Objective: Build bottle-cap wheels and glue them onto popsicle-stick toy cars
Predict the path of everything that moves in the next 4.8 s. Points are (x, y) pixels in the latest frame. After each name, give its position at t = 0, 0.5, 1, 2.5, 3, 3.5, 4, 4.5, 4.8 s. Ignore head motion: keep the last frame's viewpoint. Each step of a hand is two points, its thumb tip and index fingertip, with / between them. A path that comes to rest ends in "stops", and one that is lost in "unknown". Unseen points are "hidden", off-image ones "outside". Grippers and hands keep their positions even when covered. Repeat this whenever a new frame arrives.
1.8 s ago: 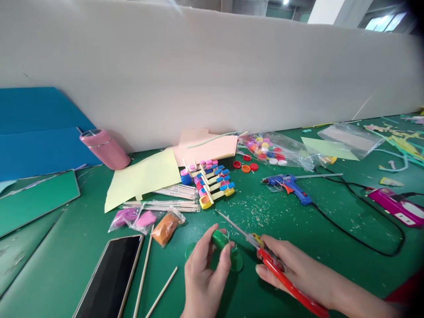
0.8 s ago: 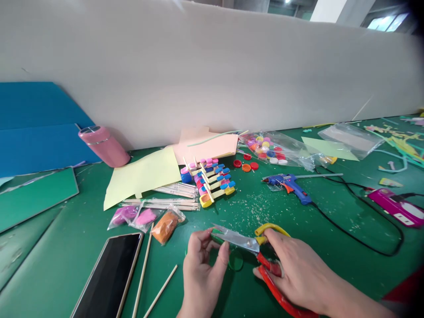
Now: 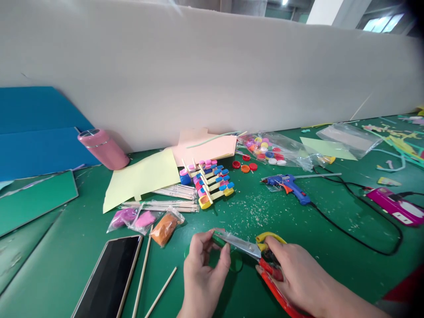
red and yellow scissors: (261, 254) (261, 260) (260, 253) (262, 251) (265, 245) (268, 247) (269, 232) (278, 223) (284, 221)
green bottle cap: (219, 238) (219, 238) (218, 237) (218, 238) (221, 239) (218, 238) (223, 241) (221, 241) (228, 246)
left hand: (226, 246)/(217, 238) (225, 245)/(217, 234) (224, 247)/(215, 232) (229, 244)/(218, 240) (229, 244)/(219, 242) (230, 245)/(216, 241) (230, 251)/(222, 231) (219, 247)/(228, 241) (232, 250)/(228, 239)
right hand: (261, 268)/(267, 262) (262, 274)/(266, 274) (259, 277)/(267, 260) (259, 270)/(266, 254) (262, 265)/(269, 254) (269, 265)/(275, 250) (266, 251)/(272, 249) (275, 237)/(279, 223) (281, 234)/(282, 219)

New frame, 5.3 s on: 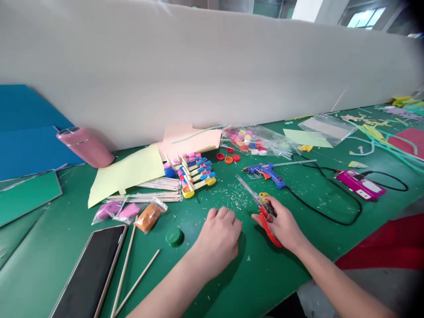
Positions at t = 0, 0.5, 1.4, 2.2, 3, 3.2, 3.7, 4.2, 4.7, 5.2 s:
red and yellow scissors: (261, 204) (265, 207) (235, 190) (224, 201) (231, 194) (232, 193) (231, 198) (232, 195) (231, 194) (236, 200)
green bottle cap: (219, 227) (238, 228) (207, 222) (217, 219) (190, 215) (200, 222) (208, 215) (206, 216) (207, 215) (205, 219)
left hand: (234, 238)/(236, 235) (242, 233)/(236, 227) (212, 226)/(209, 218) (217, 222)/(218, 217) (200, 220)/(191, 209) (207, 225)/(200, 216) (211, 221)/(209, 211) (214, 235)/(213, 230) (210, 217)/(208, 211) (212, 222)/(205, 210)
right hand: (254, 215)/(258, 206) (256, 218)/(260, 204) (229, 210)/(233, 199) (225, 220)/(228, 208) (226, 214)/(225, 203) (226, 211)/(227, 202) (227, 215)/(232, 205) (228, 213)/(231, 202) (230, 207)/(234, 203) (244, 206)/(241, 200)

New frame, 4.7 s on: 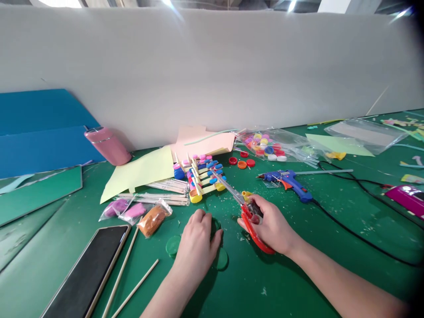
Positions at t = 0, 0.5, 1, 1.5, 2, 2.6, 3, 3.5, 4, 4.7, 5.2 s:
red and yellow scissors: (244, 203) (250, 211) (245, 212) stops
green bottle cap: (215, 226) (211, 230) (219, 242) (225, 252) (222, 249) (222, 242) (212, 232) (202, 222) (211, 226) (213, 232) hidden
green bottle cap: (221, 259) (221, 259) (221, 259) (221, 259) (221, 259) (221, 259) (221, 259) (221, 259) (227, 272) (232, 250) (233, 250)
left hand: (218, 228)/(216, 221) (219, 236)/(212, 220) (234, 253)/(222, 236) (241, 263)/(230, 246) (235, 258)/(225, 240) (234, 250)/(232, 238) (216, 238)/(217, 217) (207, 230)/(204, 210) (216, 232)/(214, 216) (230, 244)/(230, 247) (231, 247)/(235, 243)
right hand: (242, 219)/(247, 214) (259, 219)/(255, 212) (245, 250)/(230, 237) (241, 255)/(228, 258) (239, 246)/(231, 246) (228, 254)/(225, 256) (233, 234)/(222, 229) (228, 251)/(218, 233) (231, 286)/(217, 261) (229, 268)/(224, 237) (237, 242)/(242, 250)

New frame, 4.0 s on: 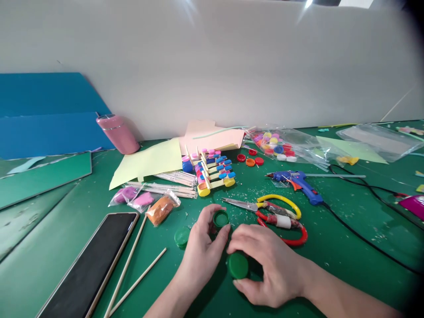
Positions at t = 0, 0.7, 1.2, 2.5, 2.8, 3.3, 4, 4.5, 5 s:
red and yellow scissors: (258, 208) (258, 208) (258, 208) (259, 209) (261, 206) (263, 219) (258, 226) stops
green bottle cap: (238, 265) (244, 243) (246, 244) (224, 219) (223, 219) (215, 214) stops
left hand: (226, 226)/(224, 210) (242, 238)/(241, 241) (245, 241)/(246, 237) (225, 222)/(226, 215) (220, 218)/(223, 216) (211, 212)/(215, 212) (209, 211)/(213, 209) stops
right hand: (241, 279)/(228, 253) (239, 262)/(235, 230) (250, 236)/(254, 245) (278, 220)/(271, 211) (283, 221)/(273, 210) (265, 243)/(264, 216) (262, 243)/(264, 216) (262, 238)/(263, 215) (264, 238)/(264, 216)

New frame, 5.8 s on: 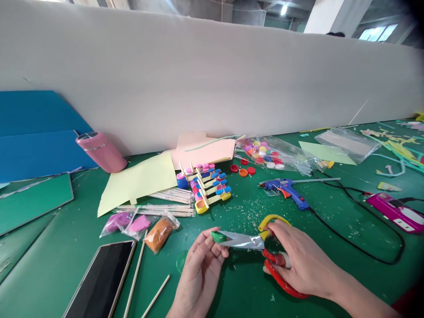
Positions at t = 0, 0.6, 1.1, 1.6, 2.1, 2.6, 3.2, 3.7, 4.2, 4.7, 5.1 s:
red and yellow scissors: (263, 243) (261, 243) (264, 245) (262, 246) (265, 246) (264, 249) (264, 249) (262, 252) (261, 265) (261, 253) (263, 248)
left hand: (212, 236)/(216, 229) (216, 238)/(219, 229) (215, 238)/(222, 231) (215, 241)/(222, 230) (216, 240)/(223, 230) (221, 245)/(221, 233) (225, 246)/(216, 232) (224, 247)/(217, 236) (223, 246)/(214, 235) (223, 244)/(218, 240) (226, 248)/(218, 237)
right hand: (268, 262)/(267, 236) (267, 257)/(265, 239) (265, 269)/(267, 256) (266, 263)/(267, 245) (268, 265)/(268, 243) (264, 271)/(268, 254) (266, 268)/(267, 245) (261, 270)/(268, 258) (266, 291)/(268, 286) (265, 280)/(265, 259) (264, 265)/(271, 256)

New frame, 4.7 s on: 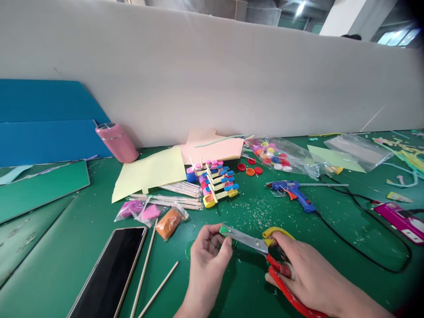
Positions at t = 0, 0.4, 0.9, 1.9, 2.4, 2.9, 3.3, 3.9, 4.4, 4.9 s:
red and yellow scissors: (267, 248) (268, 244) (277, 239) (281, 228) (276, 225) stops
blue hot glue gun: (291, 188) (291, 188) (291, 188) (291, 188) (291, 188) (291, 188) (292, 189) (294, 186) (278, 188) (278, 195)
green bottle cap: (225, 231) (229, 234) (235, 235) (237, 238) (247, 251) (239, 245) (237, 244) (240, 246) (258, 244) (270, 220)
left hand: (233, 235)/(227, 231) (236, 239)/(227, 229) (241, 243)/(230, 225) (235, 247)/(234, 228) (247, 256)/(248, 238) (242, 248)/(240, 239) (241, 252)/(240, 232) (242, 255)/(244, 235) (259, 252)/(260, 235) (277, 226)/(270, 217)
right hand: (270, 273)/(271, 254) (269, 259)/(276, 252) (275, 257)/(278, 246) (284, 241)/(284, 224) (261, 257)/(250, 233) (260, 238)/(255, 238) (304, 204)/(302, 192) (304, 196)/(300, 202) (288, 198)/(287, 204) (291, 208)/(289, 215)

